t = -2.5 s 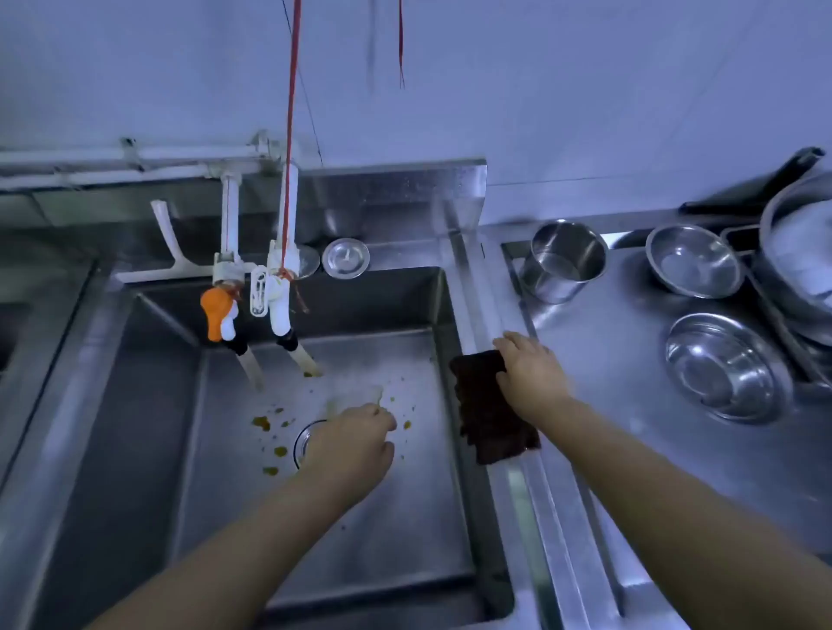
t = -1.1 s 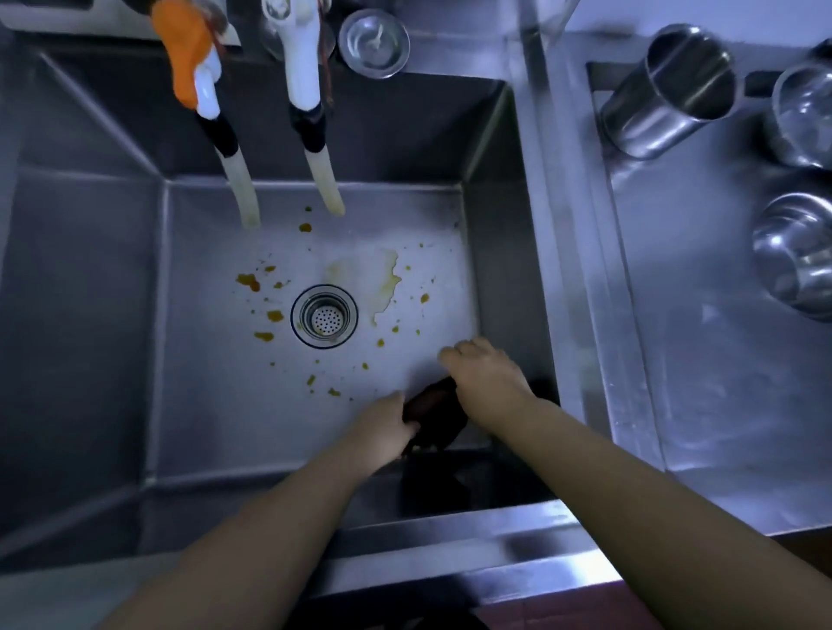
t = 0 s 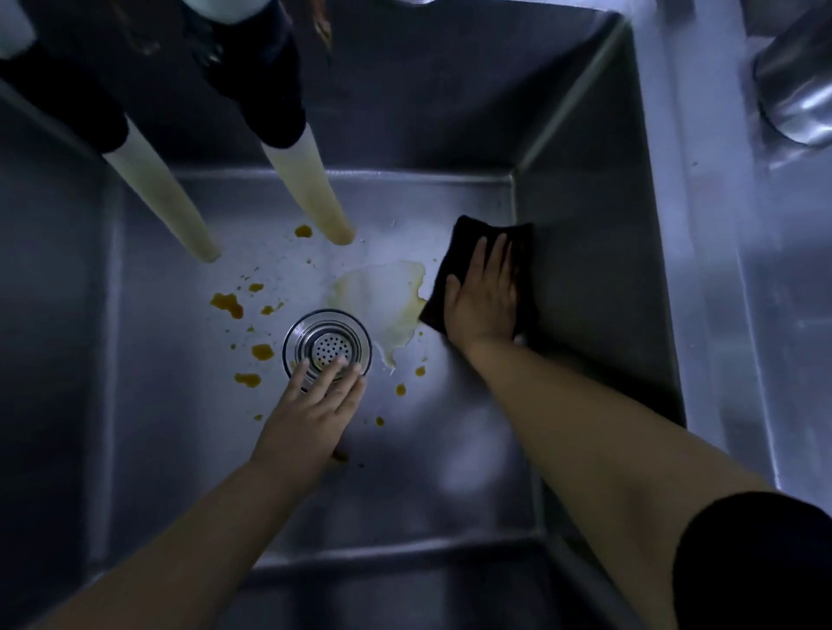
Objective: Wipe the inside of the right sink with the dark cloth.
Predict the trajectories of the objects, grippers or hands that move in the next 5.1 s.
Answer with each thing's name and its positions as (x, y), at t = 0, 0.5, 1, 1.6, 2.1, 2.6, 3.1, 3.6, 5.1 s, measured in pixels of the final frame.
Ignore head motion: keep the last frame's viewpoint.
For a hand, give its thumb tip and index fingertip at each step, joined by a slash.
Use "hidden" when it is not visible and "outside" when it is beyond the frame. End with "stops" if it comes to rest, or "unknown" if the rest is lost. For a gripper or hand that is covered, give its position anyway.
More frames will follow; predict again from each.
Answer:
dark brown cloth: (478, 275) (453, 263) (442, 417) (408, 292) (367, 269) (409, 418) (410, 292) (256, 250) (150, 212)
left hand: (319, 456)/(345, 382) (311, 475)/(344, 391) (280, 461)/(271, 369) (242, 469)/(226, 374) (239, 468)/(226, 374) (236, 466)/(225, 375) (236, 462)/(224, 372) (231, 448)/(220, 371) (218, 421)/(214, 365)
right hand: (454, 278)/(489, 240) (415, 272)/(421, 226) (399, 433)/(409, 378) (365, 315)/(382, 268) (345, 299)/(333, 254) (373, 443)/(376, 385) (368, 307)/(393, 259) (213, 270)/(223, 214) (104, 238)/(107, 182)

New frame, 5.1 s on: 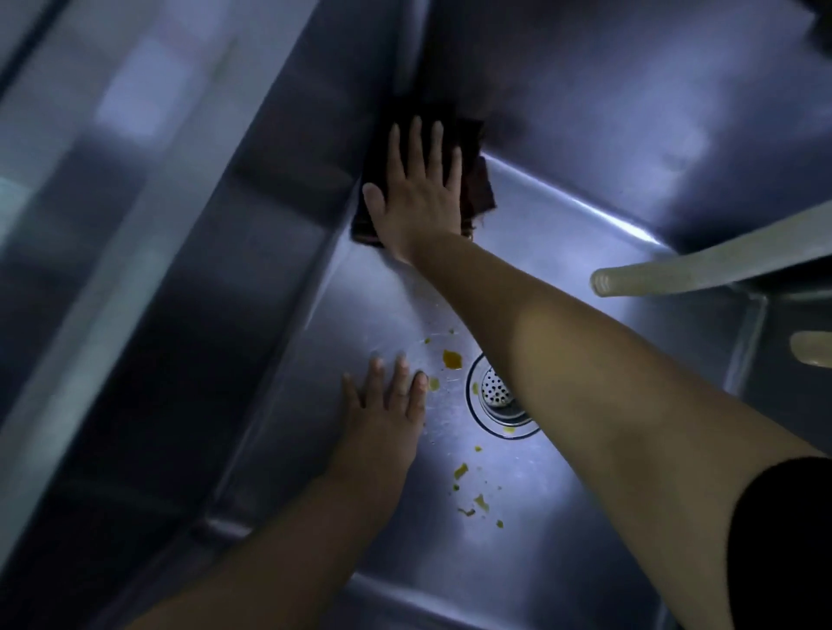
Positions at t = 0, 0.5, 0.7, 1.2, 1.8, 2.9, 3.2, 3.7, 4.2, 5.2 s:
dark brown cloth: (421, 178) (510, 266) (494, 307) (456, 404) (449, 352) (337, 352) (391, 238) (330, 307) (334, 414) (479, 539)
left hand: (397, 417)/(416, 359) (390, 472)/(413, 370) (376, 461)/(408, 378) (430, 481)/(448, 399) (338, 341)/(380, 252) (253, 286)/(254, 294) (247, 285)/(254, 286) (243, 287)/(254, 290) (224, 291)/(240, 289) (221, 285)/(231, 274)
right hand: (370, 184)/(398, 131) (465, 287)/(473, 230) (442, 322)/(455, 263) (499, 420)/(511, 353) (409, 365)/(432, 318) (275, 382)/(304, 317) (334, 248)/(366, 184) (278, 345)/(301, 254) (300, 457)/(284, 406) (459, 607)/(421, 561)

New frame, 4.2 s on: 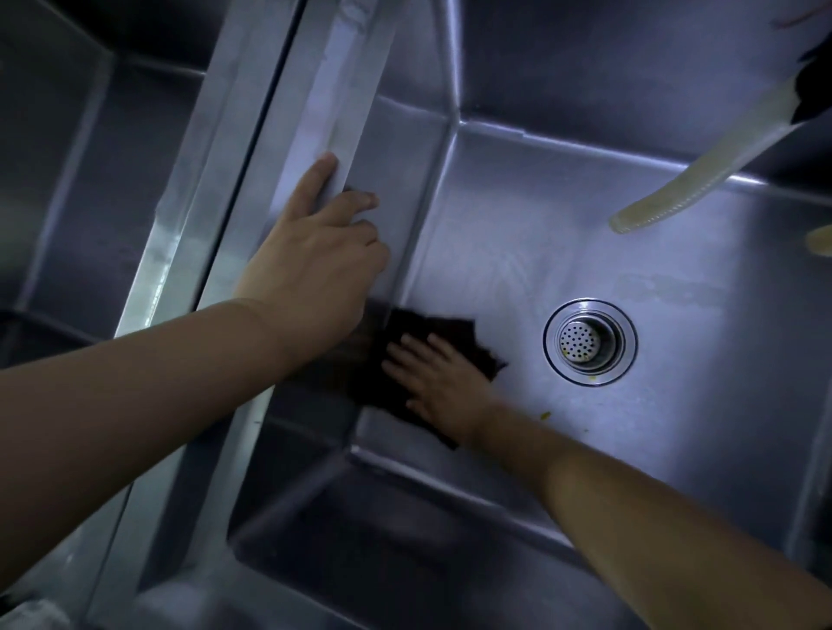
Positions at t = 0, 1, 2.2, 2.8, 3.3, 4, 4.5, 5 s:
dark brown cloth: (432, 370) (567, 471) (643, 415) (524, 300) (475, 427) (625, 474) (453, 462) (616, 588)
left hand: (346, 268)/(355, 269) (344, 266)/(349, 261) (336, 271)/(345, 268) (343, 267)/(344, 266) (355, 259)/(358, 254) (340, 264)/(343, 255) (346, 257)/(351, 251) (330, 262)/(343, 260)
right hand: (410, 401)/(394, 366) (552, 525)/(516, 487) (594, 413)/(616, 368) (489, 317)/(493, 266) (445, 472)/(426, 423) (581, 503)/(557, 454) (423, 489)/(398, 469) (607, 583)/(565, 561)

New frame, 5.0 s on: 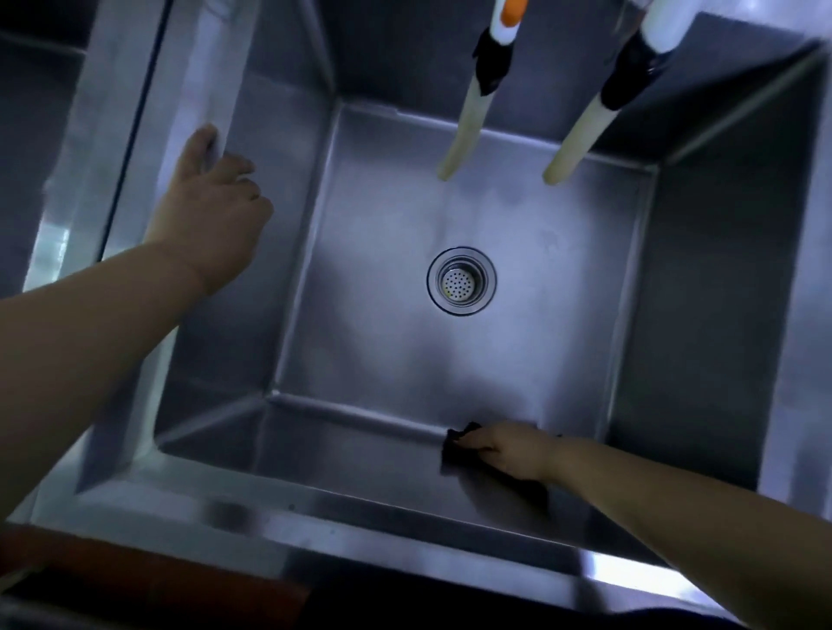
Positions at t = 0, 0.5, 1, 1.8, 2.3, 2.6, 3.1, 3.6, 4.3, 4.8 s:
dark brown cloth: (478, 449) (440, 372) (464, 364) (458, 317) (486, 353) (513, 332) (548, 305) (550, 411) (597, 213) (592, 252)
left hand: (220, 215)/(231, 214) (258, 257)/(272, 248) (444, 372)/(471, 380) (439, 353)/(439, 349) (478, 387)/(496, 368) (501, 385)/(534, 330) (580, 338)/(603, 290) (542, 449)/(551, 447) (624, 242)/(646, 213) (625, 286)/(643, 246)
right hand: (471, 447)/(444, 441) (486, 386)/(470, 343) (731, 379)/(733, 398) (708, 369)/(720, 393) stops

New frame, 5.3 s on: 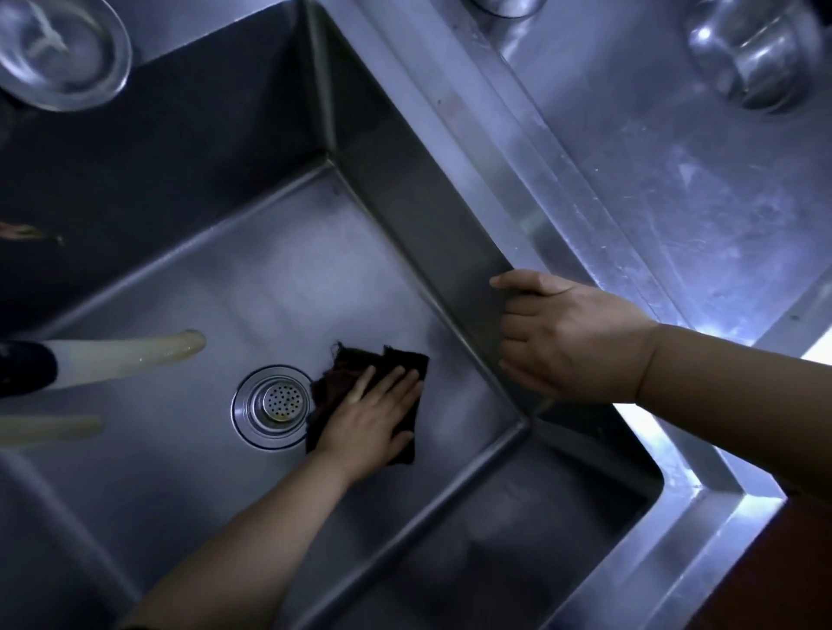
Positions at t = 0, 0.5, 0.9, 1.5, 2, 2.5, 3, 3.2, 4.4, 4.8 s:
dark brown cloth: (368, 404) (282, 289) (358, 442) (277, 434) (285, 469) (281, 445) (279, 441) (280, 439) (284, 436) (306, 458)
left hand: (399, 438)/(400, 394) (334, 283)/(305, 242) (405, 462)/(393, 411) (313, 394)/(272, 384) (269, 484)/(269, 457) (273, 482)/(199, 445) (279, 491)/(199, 439) (276, 496)/(196, 443) (289, 491)/(202, 439) (286, 500)/(206, 435)
right hand: (499, 335)/(528, 350) (503, 331)/(530, 348) (498, 340)/(528, 348) (433, 451)/(422, 456) (264, 454)/(260, 415) (239, 464)/(262, 421) (248, 465)/(265, 408) (240, 463)/(265, 409) (239, 451)/(267, 391) (293, 480)/(269, 441)

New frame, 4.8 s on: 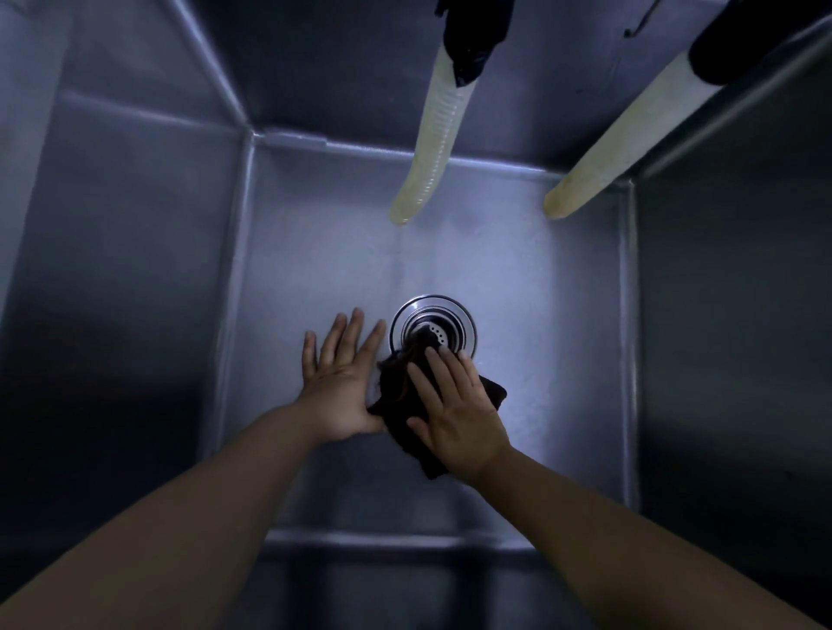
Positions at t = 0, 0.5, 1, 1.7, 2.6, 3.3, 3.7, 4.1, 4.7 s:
dark brown cloth: (433, 403) (523, 350) (342, 313) (344, 393) (291, 261) (286, 286) (335, 200) (499, 220) (501, 401)
left hand: (390, 423)/(382, 315) (332, 358)/(313, 277) (276, 366)/(258, 299) (155, 315)/(183, 287) (98, 237)/(130, 253) (96, 240)/(118, 262) (116, 226)/(151, 229) (106, 244)/(136, 249) (84, 263)/(122, 252)
right hand: (409, 412)/(415, 363) (495, 353)/(516, 310) (317, 361)/(311, 297) (327, 430)/(318, 359) (253, 294)/(259, 232) (252, 324)/(252, 258) (302, 222)/(314, 168) (461, 228)/(484, 186) (460, 424)/(477, 364)

